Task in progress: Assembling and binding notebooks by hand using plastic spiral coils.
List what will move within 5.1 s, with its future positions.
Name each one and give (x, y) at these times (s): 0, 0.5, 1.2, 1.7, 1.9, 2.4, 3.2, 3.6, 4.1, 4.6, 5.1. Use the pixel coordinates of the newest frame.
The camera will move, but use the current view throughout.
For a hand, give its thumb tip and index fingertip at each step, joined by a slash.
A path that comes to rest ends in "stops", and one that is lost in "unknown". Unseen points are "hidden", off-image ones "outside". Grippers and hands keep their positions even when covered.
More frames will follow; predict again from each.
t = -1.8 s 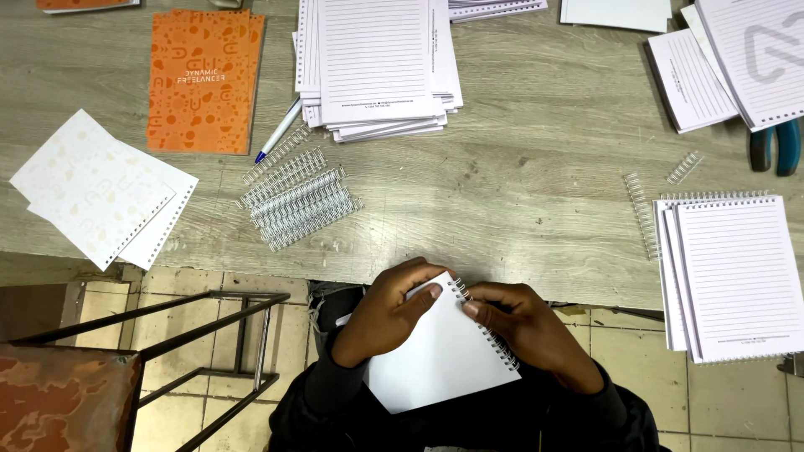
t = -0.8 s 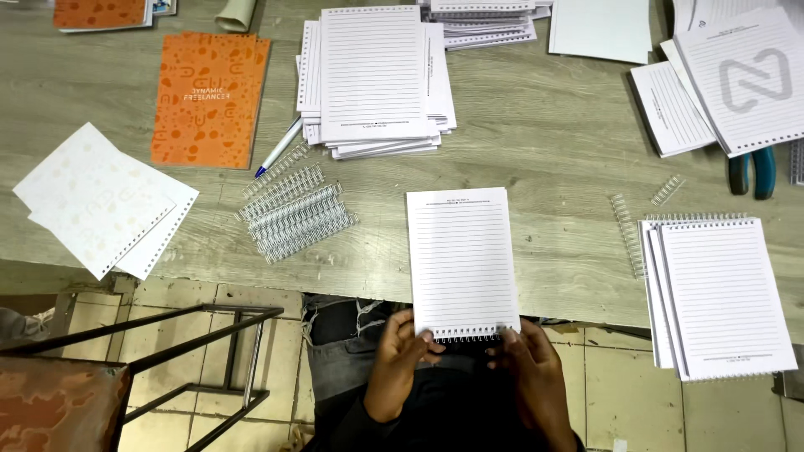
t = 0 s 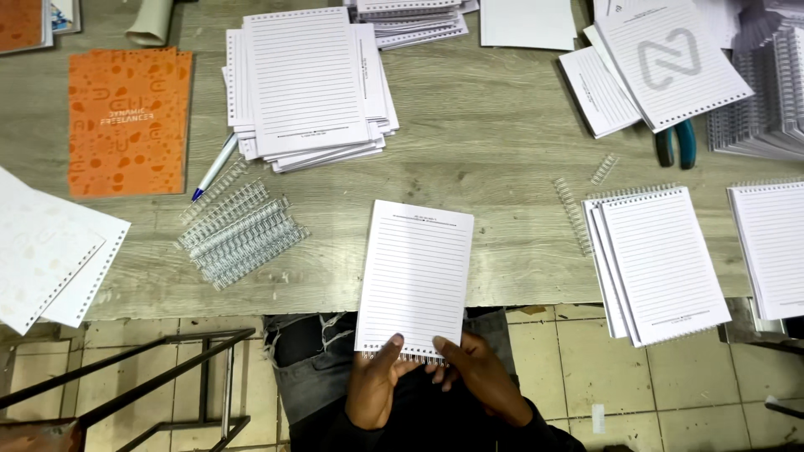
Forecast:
spiral-bound lined notebook: (416, 281) (427, 294) (441, 284) (686, 277) (679, 274) (796, 281) (695, 269) (682, 268) (670, 270) stops
left hand: (399, 336)/(400, 312) (412, 362)/(422, 351) (440, 357)/(453, 361) (444, 361)/(457, 374) (443, 361)/(456, 372) (439, 357)/(450, 368) (439, 354)/(450, 365) (438, 352)/(449, 362) (276, 161)/(242, 128) (256, 130)/(255, 124) (255, 132)/(251, 123)
right hand: (435, 343)/(428, 351) (470, 324)/(455, 306) (482, 338)/(477, 333) (708, 338)/(712, 346) (707, 331)/(707, 340) (786, 356)/(795, 330) (726, 333)/(734, 315) (716, 324)/(721, 344) (389, 154)/(386, 146) (353, 122)/(359, 132) (353, 125)/(359, 127)

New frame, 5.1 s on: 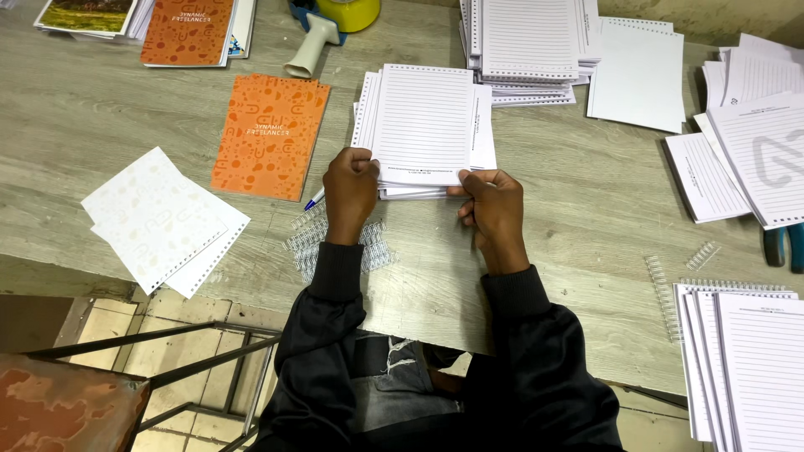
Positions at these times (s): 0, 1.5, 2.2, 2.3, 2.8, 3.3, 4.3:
bundle of punched lined pages: (422, 124) (520, 273) (502, 276) (499, 285) (500, 286) (499, 285) (497, 295)
orange printed cover sheet: (266, 136) (266, 136) (266, 136) (266, 136) (266, 136) (263, 131) (499, 270)
left hand: (374, 164)/(370, 156) (466, 278)/(482, 270) (452, 273)/(463, 276) (453, 276)/(465, 281) (327, 248)/(323, 232) (292, 174)/(264, 179) (458, 299)/(459, 270)
right hand: (464, 174)/(467, 176) (538, 288)/(524, 275) (525, 297)/(514, 285) (522, 303)/(510, 286) (523, 311)/(514, 283) (521, 311)/(513, 285) (550, 305)/(521, 285)

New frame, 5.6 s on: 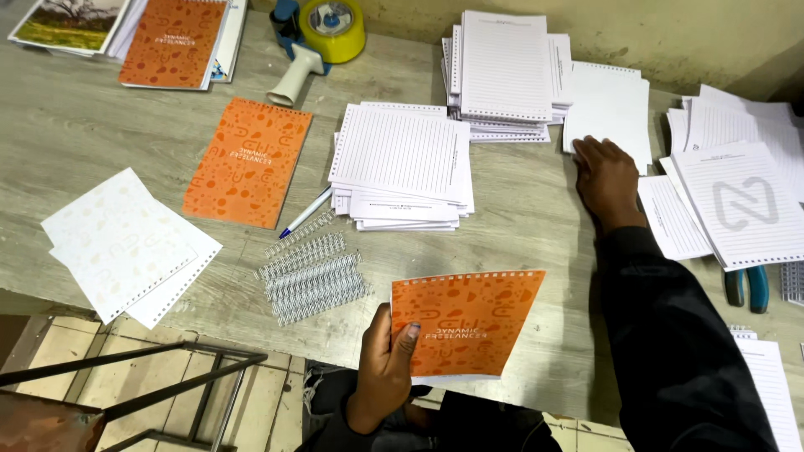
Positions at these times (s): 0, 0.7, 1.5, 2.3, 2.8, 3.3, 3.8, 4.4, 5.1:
bundle of punched lined pages: (460, 331) (448, 340) (451, 346) (493, 326) (511, 348) (500, 338) (498, 291) (483, 319) (471, 309)
orange printed cover sheet: (462, 324) (449, 334) (451, 358) (499, 332) hidden hidden hidden hidden hidden
plain white cover sheet: (607, 116) (632, 112) (453, 325) (488, 345) (508, 361) (501, 328) (495, 300) hidden hidden
left hand: (414, 329)/(424, 317) (409, 323)/(418, 309) (420, 323)/(426, 311) (452, 344)/(447, 316) (447, 346)/(452, 324) (430, 336)/(439, 312) (466, 365)/(417, 298) (439, 339)/(441, 292) (414, 322)/(423, 309)
right hand: (580, 157)/(576, 142) (669, 124)/(657, 123) (432, 418)/(428, 394) (500, 351)/(512, 319) (511, 347)/(511, 336) (502, 337)/(510, 358) (500, 356)/(507, 369) (513, 336)/(506, 307) (493, 330)/(487, 322)

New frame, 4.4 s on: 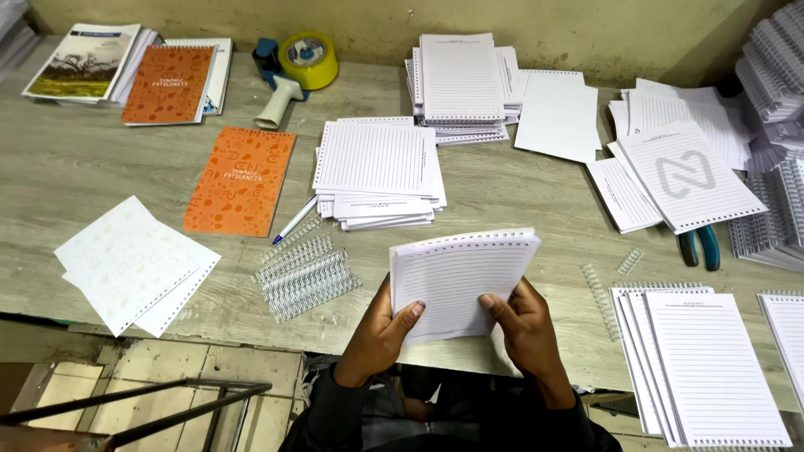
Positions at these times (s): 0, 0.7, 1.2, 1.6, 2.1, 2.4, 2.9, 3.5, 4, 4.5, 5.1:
bundle of punched lined pages: (459, 285) (451, 284) (448, 287) (443, 301) (428, 293) (469, 343) (448, 320) (431, 340) (430, 334) stops
spiral binding coil: (601, 301) (601, 301) (601, 301) (601, 301) (601, 301) (601, 301) (601, 301) (559, 331) (449, 395) (450, 398) (456, 397)
left hand: (419, 302)/(420, 267) (398, 296)/(407, 287) (399, 298)/(411, 286) (398, 299)/(406, 285) (394, 316)/(394, 294) (347, 325)/(404, 311) (398, 350)/(410, 340) (404, 382)/(415, 376) (410, 380)/(426, 374) (411, 381)/(427, 375) (426, 402)/(426, 377)
right hand: (485, 297)/(480, 276) (473, 302)/(468, 299) (478, 317)/(467, 303) (478, 329)/(465, 311) (469, 339)/(469, 317) (522, 327)/(511, 321) (510, 347)/(504, 323) (554, 341)/(562, 320) (444, 410)/(437, 400) (447, 414)/(438, 400) (499, 399)/(511, 379)

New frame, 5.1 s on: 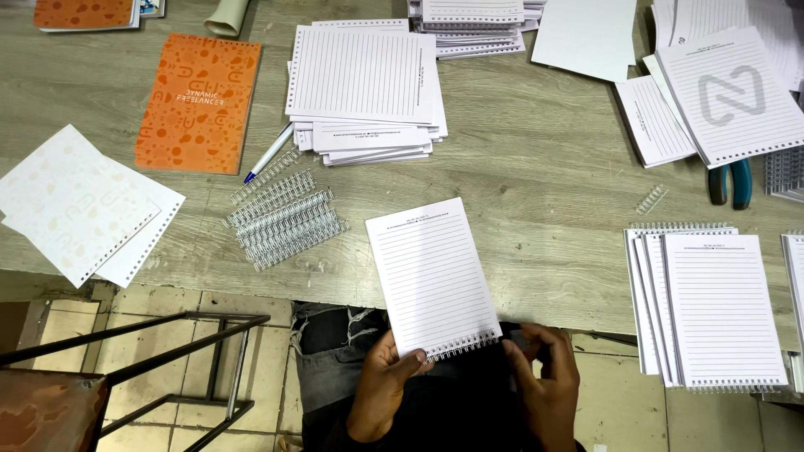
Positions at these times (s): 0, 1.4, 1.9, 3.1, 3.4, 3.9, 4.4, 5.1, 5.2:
bundle of punched lined pages: (432, 279) (432, 282) (431, 279) (433, 289) (426, 289) (450, 341) (478, 271) (474, 252) (474, 253)
spiral binding coil: (456, 348) (446, 354) (442, 353) (431, 368) (400, 368) (434, 308) (491, 271) (483, 240) (484, 241)
left hand: (424, 350)/(423, 324) (423, 351)/(414, 332) (428, 348)/(417, 334) (399, 341)/(410, 329) (409, 349)/(405, 319) (430, 326)/(438, 319) (422, 269)/(439, 247) (432, 245)/(433, 223) (432, 246)/(432, 222)
right hand: (501, 347)/(514, 327) (473, 349)/(473, 341) (455, 350)/(457, 340) (462, 343)/(453, 339) (446, 363)/(441, 375) (469, 323)/(463, 323) (524, 268)/(517, 262) (517, 248)/(518, 230) (522, 246)/(520, 230)

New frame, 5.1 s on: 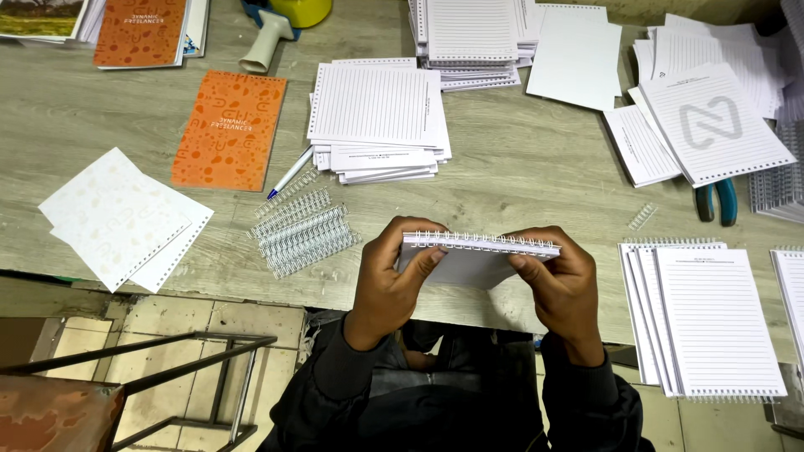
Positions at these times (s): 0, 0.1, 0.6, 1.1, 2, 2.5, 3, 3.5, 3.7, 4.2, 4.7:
bundle of punched lined pages: (475, 257) (475, 258) (477, 267) (482, 259) (461, 291) (464, 301) (482, 317) (474, 330) (491, 325) (532, 370) (555, 339)
spiral binding coil: (481, 240) (482, 240) (483, 251) (487, 234) (472, 229) (486, 245) (556, 317) (562, 321) (579, 316) (573, 297) (531, 257)
left hand: (438, 248)/(438, 230) (438, 249)/(438, 229) (443, 262)/(443, 249) (434, 251)/(434, 252) (429, 230)/(440, 229) (467, 248)/(471, 245) (425, 299)/(438, 294) (435, 311)/(429, 305) (451, 319)/(453, 313) (461, 347)/(490, 373) (524, 337)/(534, 336)
right hand: (514, 255)/(515, 239) (518, 252)/(517, 239) (522, 267)/(518, 255) (541, 251)/(529, 255) (506, 243)/(501, 232) (484, 260)/(475, 255) (549, 308)/(546, 328) (544, 317)/(555, 336) (580, 321)/(570, 306) (587, 342)/(593, 307) (608, 395)/(609, 356)

